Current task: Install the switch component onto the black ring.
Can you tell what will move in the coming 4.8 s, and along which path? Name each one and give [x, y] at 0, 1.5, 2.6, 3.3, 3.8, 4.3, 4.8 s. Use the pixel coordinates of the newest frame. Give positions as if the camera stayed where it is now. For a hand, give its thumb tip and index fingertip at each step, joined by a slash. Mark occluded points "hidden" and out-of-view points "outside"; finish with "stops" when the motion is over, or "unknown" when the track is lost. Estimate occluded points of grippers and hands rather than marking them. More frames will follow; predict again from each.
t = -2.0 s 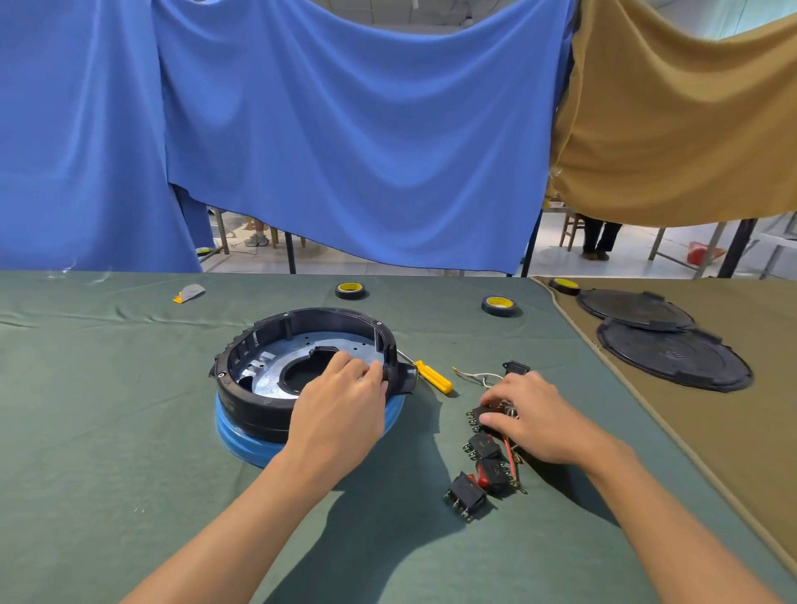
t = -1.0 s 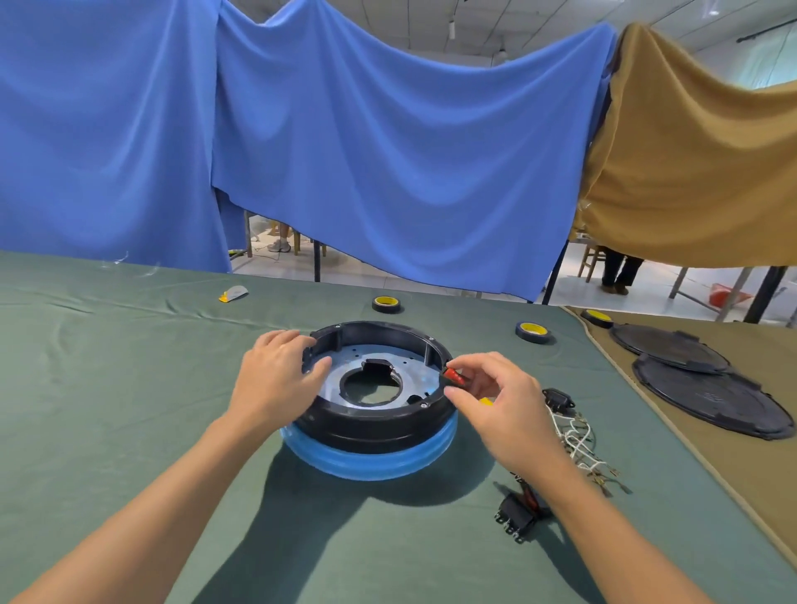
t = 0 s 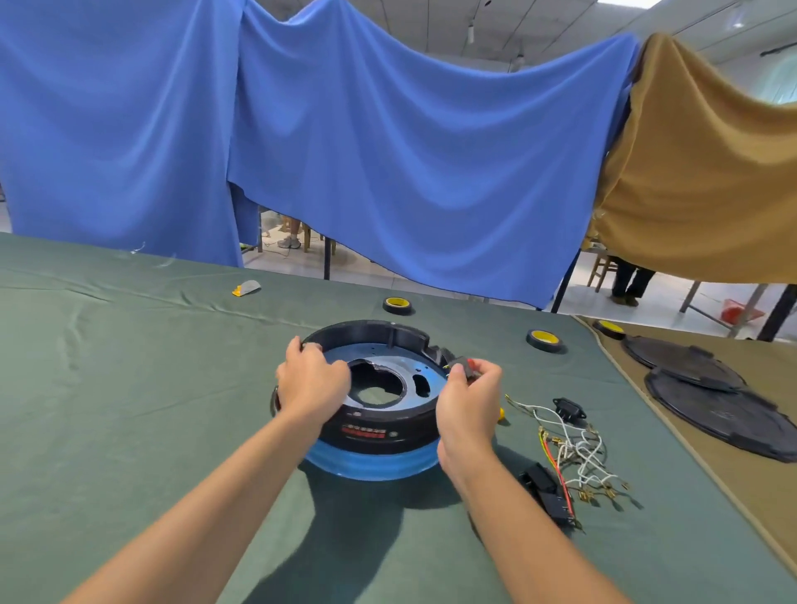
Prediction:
black and red rocker switch: [464, 369] [456, 402] [435, 407] [436, 411] [435, 407] stops
left hand: [331, 363]/[320, 348] [430, 396]/[408, 405] [418, 398]/[401, 404] [440, 411]/[405, 405] [437, 416]/[405, 397] stops
right hand: [464, 365]/[464, 363] [445, 401]/[460, 398] [429, 413]/[430, 398] [443, 393]/[436, 382] [437, 390]/[426, 382] [436, 386]/[424, 383] [430, 388]/[419, 385]

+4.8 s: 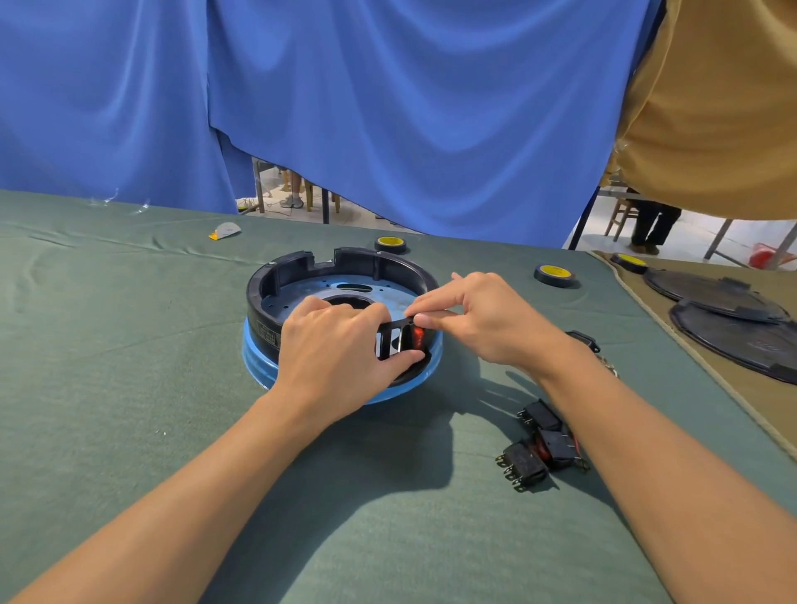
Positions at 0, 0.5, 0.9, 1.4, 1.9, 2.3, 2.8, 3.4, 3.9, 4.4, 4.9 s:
black and red rocker switch: [539, 416] [539, 416] [539, 416] [539, 416] [548, 417] [524, 388] [430, 349] [407, 347] [409, 348] [404, 345] [401, 342]
left hand: [424, 349]/[378, 333] [413, 339]/[379, 325] [417, 328]/[374, 334] [414, 314]/[376, 334] [409, 319]/[382, 329] [399, 328]/[381, 323] [399, 329]/[379, 334] [377, 320]/[380, 333] [376, 320]/[381, 335] [400, 328]/[392, 329] [410, 349]/[393, 336]
right hand: [414, 318]/[401, 315] [417, 321]/[401, 319] [418, 318]/[402, 318] [495, 331]/[489, 339] [514, 410]/[517, 402] [490, 376]/[498, 359] [437, 347]/[437, 335] [421, 359]/[412, 333] [415, 362]/[405, 334] [409, 349]/[406, 341] [409, 349]/[403, 337]

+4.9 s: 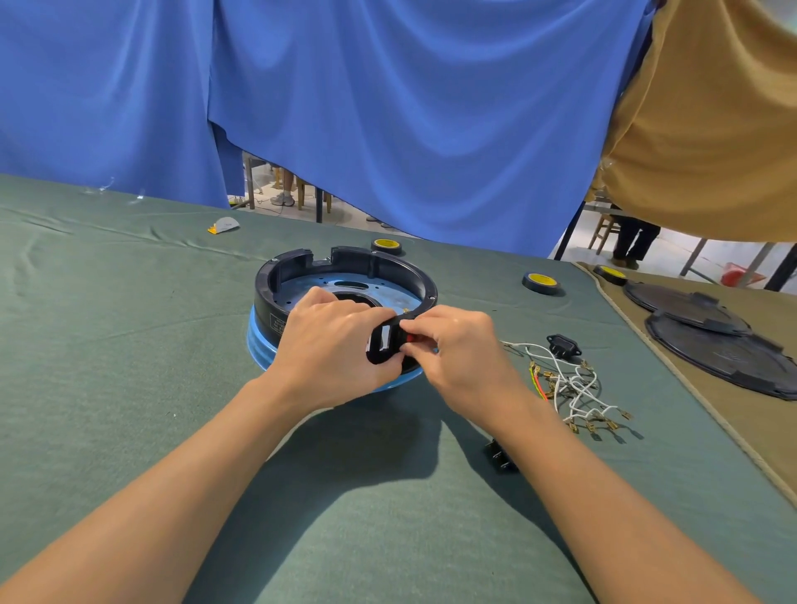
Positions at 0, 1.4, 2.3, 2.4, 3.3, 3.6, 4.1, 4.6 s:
black and red rocker switch: [534, 438] [534, 438] [534, 438] [534, 438] [489, 357] [436, 331] [456, 327] [422, 331]
left hand: [410, 343]/[393, 332] [406, 340]/[387, 321] [398, 333]/[387, 304] [398, 335]/[387, 309] [395, 331]/[379, 312] [400, 332]/[380, 320] [404, 315]/[384, 321] [413, 344]/[385, 316]
right hand: [408, 344]/[403, 333] [404, 315]/[396, 307] [509, 411]/[502, 396] [513, 434]/[507, 419] [472, 344]/[482, 347] [431, 339]/[412, 310] [457, 332]/[436, 283] [422, 334]/[425, 315]

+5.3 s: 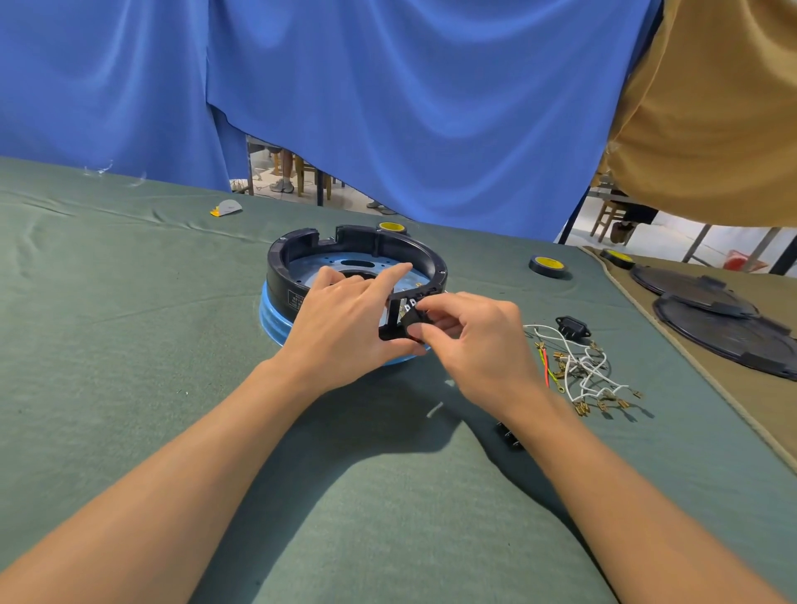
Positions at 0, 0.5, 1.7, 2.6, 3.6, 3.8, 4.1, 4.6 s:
left hand: [433, 340]/[405, 255] [424, 327]/[406, 253] [420, 322]/[405, 251] [417, 313]/[405, 259] [417, 312]/[405, 300] [421, 319]/[398, 272] [419, 324]/[396, 287] [417, 317]/[398, 291]
right hand: [416, 322]/[415, 307] [410, 312]/[406, 306] [405, 305]/[395, 290] [399, 319]/[410, 318] [428, 318]/[406, 302] [425, 308]/[417, 297] [415, 307]/[413, 300] [407, 309]/[408, 308]

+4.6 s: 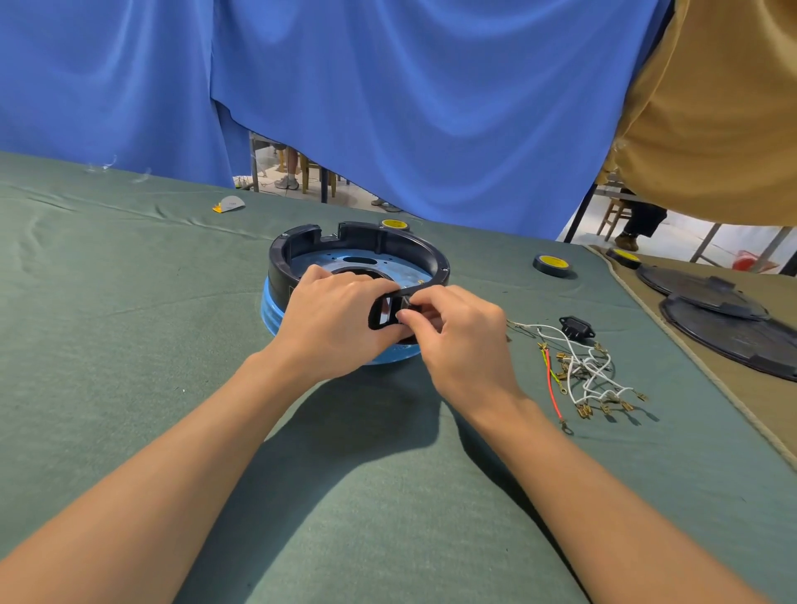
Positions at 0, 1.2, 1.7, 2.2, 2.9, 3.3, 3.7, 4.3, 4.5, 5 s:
left hand: [417, 315]/[399, 289] [415, 313]/[394, 283] [418, 307]/[393, 278] [411, 311]/[394, 282] [408, 304]/[396, 281] [403, 306]/[396, 282] [408, 307]/[389, 276] [403, 301]/[387, 264] [400, 305]/[386, 279] [407, 305]/[390, 283]
right hand: [407, 307]/[408, 307] [422, 295]/[415, 291] [408, 308]/[414, 307] [408, 303]/[408, 306] [416, 286]/[417, 269] [407, 299]/[390, 282] [402, 291]/[394, 281] [409, 294]/[397, 279] [407, 297]/[396, 280] [496, 409]/[486, 391]

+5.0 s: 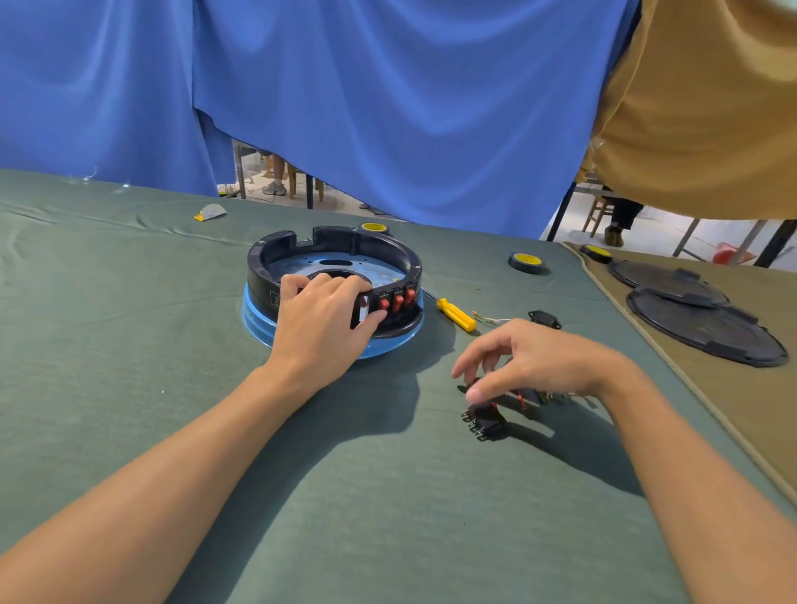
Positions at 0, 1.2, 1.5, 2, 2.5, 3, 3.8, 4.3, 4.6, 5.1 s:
black and red rocker switch: [484, 420] [391, 308] [386, 309] [387, 305] [389, 310] [385, 305] [382, 306] [380, 305] [371, 305] [382, 305]
left hand: [378, 305]/[362, 284] [369, 305]/[341, 293] [373, 304]/[345, 289] stops
right hand: [460, 399]/[452, 383] [388, 310]/[395, 302] [383, 311]/[385, 304] [382, 309]/[386, 305] [409, 307]/[390, 302] [381, 308]/[368, 286] [374, 304]/[380, 304] [372, 294]/[381, 309] [369, 298]/[382, 304] [380, 296]/[372, 283]

